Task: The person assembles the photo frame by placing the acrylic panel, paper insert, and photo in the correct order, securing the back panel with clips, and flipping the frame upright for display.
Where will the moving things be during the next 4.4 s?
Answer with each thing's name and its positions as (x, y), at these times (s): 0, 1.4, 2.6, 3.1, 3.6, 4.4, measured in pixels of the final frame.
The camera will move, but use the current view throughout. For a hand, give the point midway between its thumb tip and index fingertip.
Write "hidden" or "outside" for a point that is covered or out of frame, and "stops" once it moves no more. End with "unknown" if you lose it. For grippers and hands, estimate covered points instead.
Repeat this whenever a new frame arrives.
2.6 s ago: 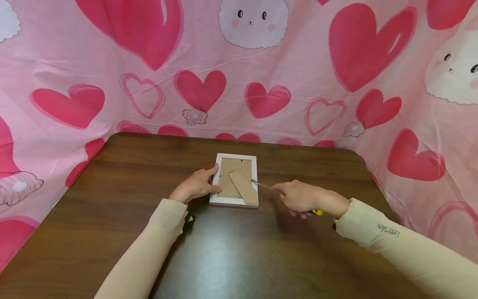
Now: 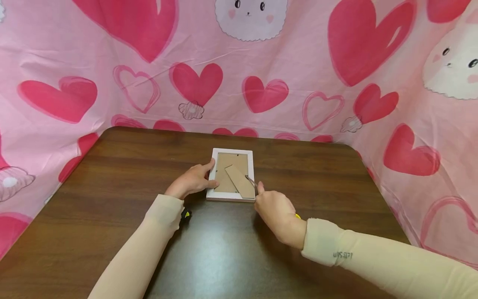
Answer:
screwdriver with black and yellow handle: (263, 192) (280, 181) hidden (275, 174) (288, 167) (300, 172)
right hand: (265, 190) (280, 186) unknown

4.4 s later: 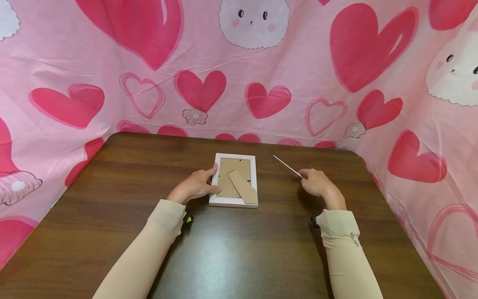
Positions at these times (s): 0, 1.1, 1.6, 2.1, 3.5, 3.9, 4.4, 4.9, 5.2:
pink photo frame: (235, 179) (235, 179) (235, 179) (235, 179) (231, 178) (230, 175) (229, 171) (226, 168) (227, 167)
screwdriver with black and yellow handle: (302, 178) (312, 182) stops
left hand: (218, 178) (218, 178) (218, 177) (214, 182) (208, 182) (211, 174) (212, 166) (212, 158) (215, 158)
right hand: (300, 179) (310, 182) (309, 180) (290, 162) (260, 159) (258, 158) (259, 155) (257, 155) (255, 154)

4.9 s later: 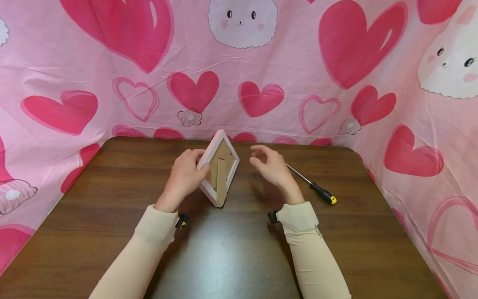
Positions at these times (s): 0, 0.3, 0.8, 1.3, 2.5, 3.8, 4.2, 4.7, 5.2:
pink photo frame: (220, 168) (221, 167) (225, 166) (230, 165) (239, 170) (239, 177) (240, 177) (242, 176) hidden
left hand: (205, 158) (209, 158) (218, 160) (225, 165) (244, 178) (232, 177) (227, 185) (226, 189) unknown
right hand: (250, 154) (249, 153) (246, 149) (249, 146) (253, 153) (259, 160) (262, 160) (260, 164) unknown

